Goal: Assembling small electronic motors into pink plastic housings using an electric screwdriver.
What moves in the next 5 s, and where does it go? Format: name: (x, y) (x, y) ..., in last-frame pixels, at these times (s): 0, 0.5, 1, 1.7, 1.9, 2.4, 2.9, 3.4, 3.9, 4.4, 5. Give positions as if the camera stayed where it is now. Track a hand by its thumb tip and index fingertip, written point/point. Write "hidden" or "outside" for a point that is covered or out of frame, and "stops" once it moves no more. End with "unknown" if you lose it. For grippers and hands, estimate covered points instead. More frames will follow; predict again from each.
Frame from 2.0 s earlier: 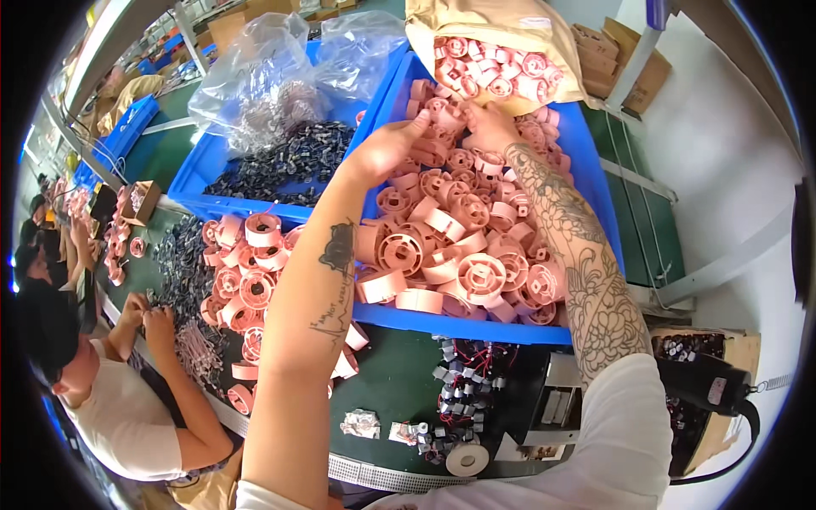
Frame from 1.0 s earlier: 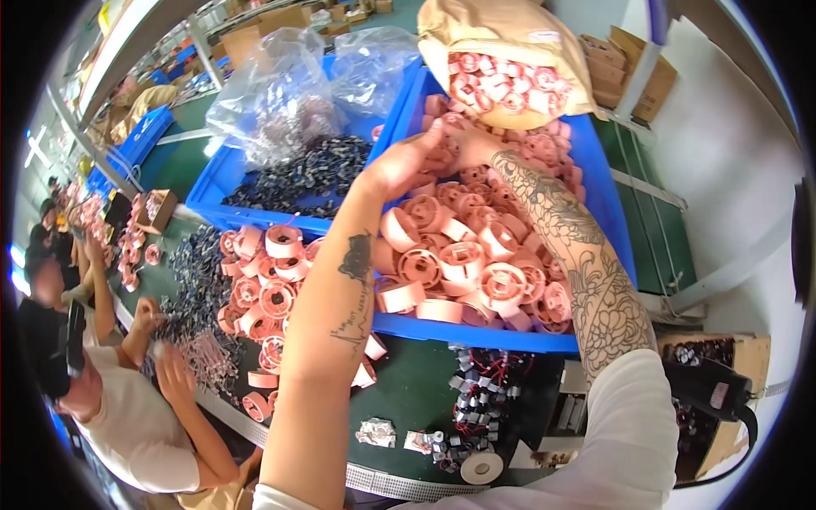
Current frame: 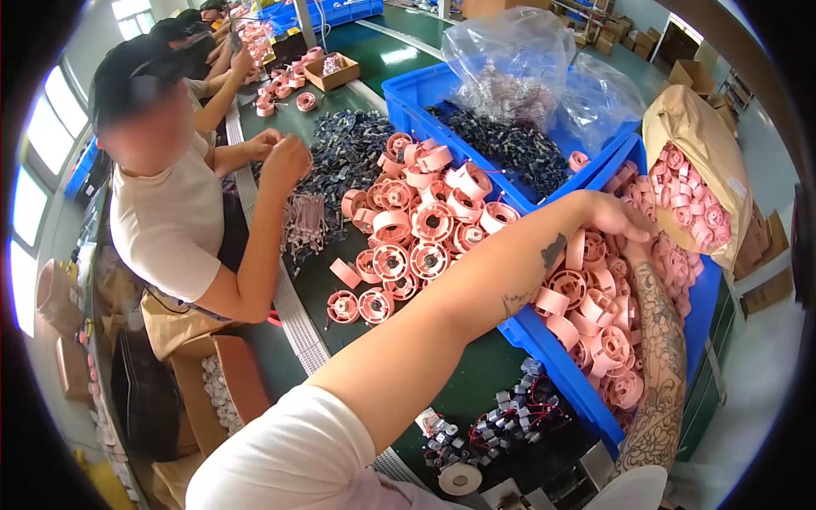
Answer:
handful of pink housings: hidden hidden hidden (619, 271) (588, 291) (601, 303) hidden hidden hidden hidden hidden
left hand: (647, 240)/(640, 235) (641, 247)/(641, 244) (644, 241)/(630, 242) (650, 200)/(639, 219) (653, 211)/(638, 228) (648, 234)/(634, 249) (633, 237)/(616, 247) (656, 250)/(643, 258) (654, 249)/(637, 258) stops
right hand: (603, 210)/(605, 198) (608, 212)/(612, 208) (618, 214)/(615, 221) (625, 299)/(631, 285) (597, 316)/(605, 293) (669, 243)/(668, 221) (652, 269)/(663, 238) (664, 283)/(677, 256) (662, 280)/(674, 253) (657, 280)/(673, 256) (651, 277)/(665, 263)

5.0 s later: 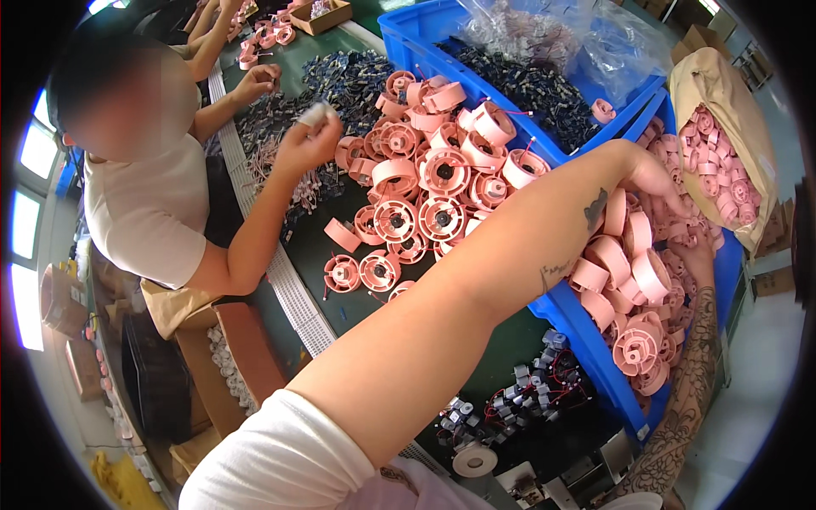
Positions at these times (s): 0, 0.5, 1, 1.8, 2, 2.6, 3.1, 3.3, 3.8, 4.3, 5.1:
right hand: (674, 246)/(689, 233) (680, 242)/(691, 234) (686, 241)/(693, 233) (708, 247)/(708, 244) (685, 316)/(678, 296) (656, 229)/(665, 193) (658, 231)/(663, 201) (659, 229)/(665, 201) (663, 223)/(668, 198) (662, 221)/(668, 197) (654, 234)/(660, 201)

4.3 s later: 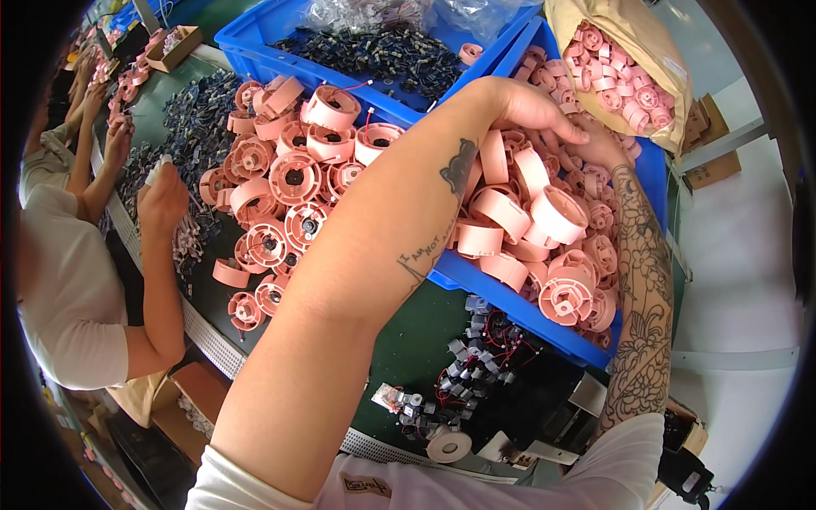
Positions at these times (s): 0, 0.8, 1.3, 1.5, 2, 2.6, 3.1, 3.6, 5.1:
handful of pink housings: hidden hidden hidden hidden hidden hidden (579, 133) (638, 165) (575, 279)
left hand: (593, 145)/(567, 153) (581, 142)/(566, 143) (584, 142)/(568, 145) (585, 142)/(568, 142) (588, 142)/(569, 144) (587, 142)/(570, 143) (584, 143)/(567, 144) (587, 139)/(563, 138) (577, 132)/(553, 129)
right hand: (566, 147)/(567, 121) (561, 162)/(559, 128) (560, 158)/(558, 126) (562, 148)/(565, 132) (563, 148)/(566, 123) (568, 143)/(576, 131) (567, 144)/(576, 124) (643, 169)/(636, 130) (631, 225)/(632, 196)

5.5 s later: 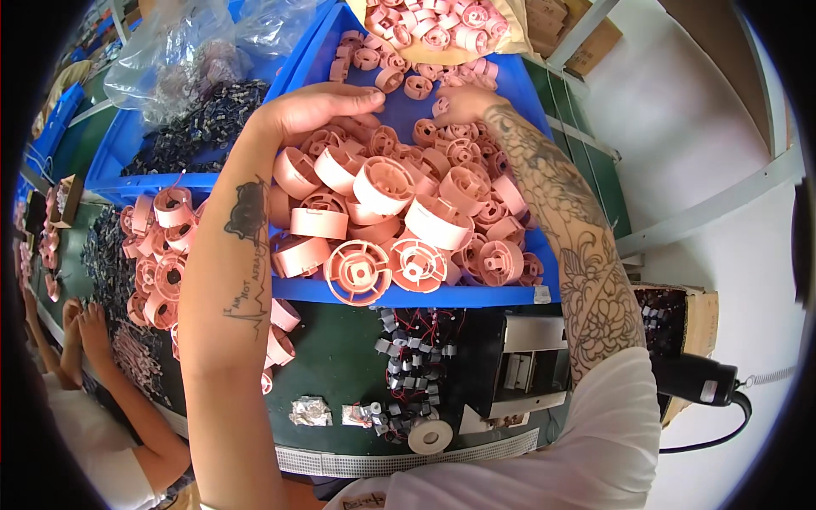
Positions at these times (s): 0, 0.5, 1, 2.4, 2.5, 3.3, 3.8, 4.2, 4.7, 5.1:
black electric screwdriver: (695, 380) (695, 380) (695, 380) (695, 380) (695, 380) (695, 380) (695, 380) (695, 380) (695, 380) (567, 311)
pink plastic housing: hidden hidden hidden outside outside (278, 504) (286, 491) outside outside (438, 485)
red plastic stool: hidden hidden hidden (369, 417) (368, 413) (374, 381) (374, 381) (374, 381) hidden hidden
handful of pink housings: (446, 107) (500, 115) (488, 214) hidden hidden hidden hidden hidden hidden hidden
left hand: (382, 99)/(379, 102) (382, 93)/(383, 105) (318, 17)/(328, 33) (332, 447)/(334, 443) (327, 444)/(330, 442) (313, 453)/(316, 452) (308, 443)/(309, 445) (287, 498)/(280, 498) (333, 481)/(316, 465) (426, 430)/(421, 419)
right hand: (433, 124)/(440, 95) (474, 116)/(461, 85) (512, 199)/(495, 181) outside outside (272, 467)/(286, 429) (345, 492)/(357, 468) (394, 507)/(377, 501) (437, 502)/(421, 493) (528, 434)/(630, 353)

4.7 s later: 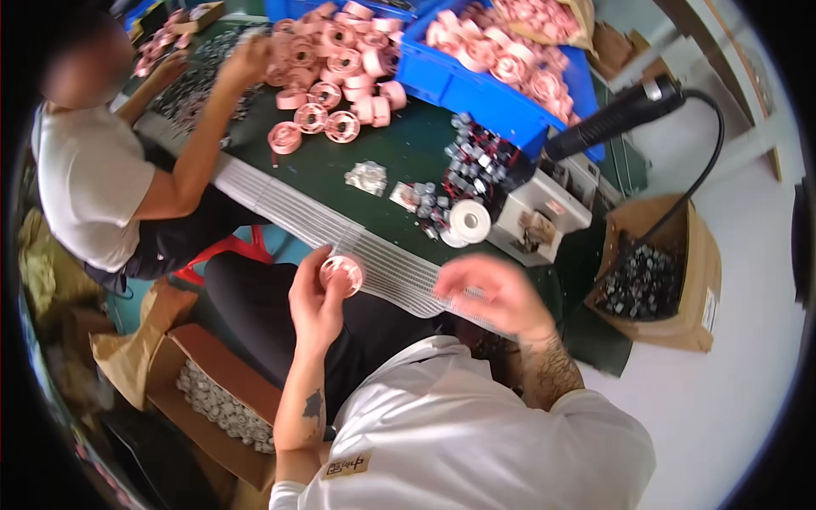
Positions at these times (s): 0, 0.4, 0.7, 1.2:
black electric screwdriver: (615, 117) (589, 108) (542, 95) (628, 166)
pink plastic housing: (340, 274) (484, 211) (483, 214) (471, 224)
left hand: (339, 273)/(330, 251) (468, 214)/(467, 203) (476, 218)/(478, 201) (451, 268)/(459, 208)
right hand: (455, 300)/(444, 275) (569, 125)/(625, 109) (561, 67)/(593, 49) (654, 152)/(615, 111)

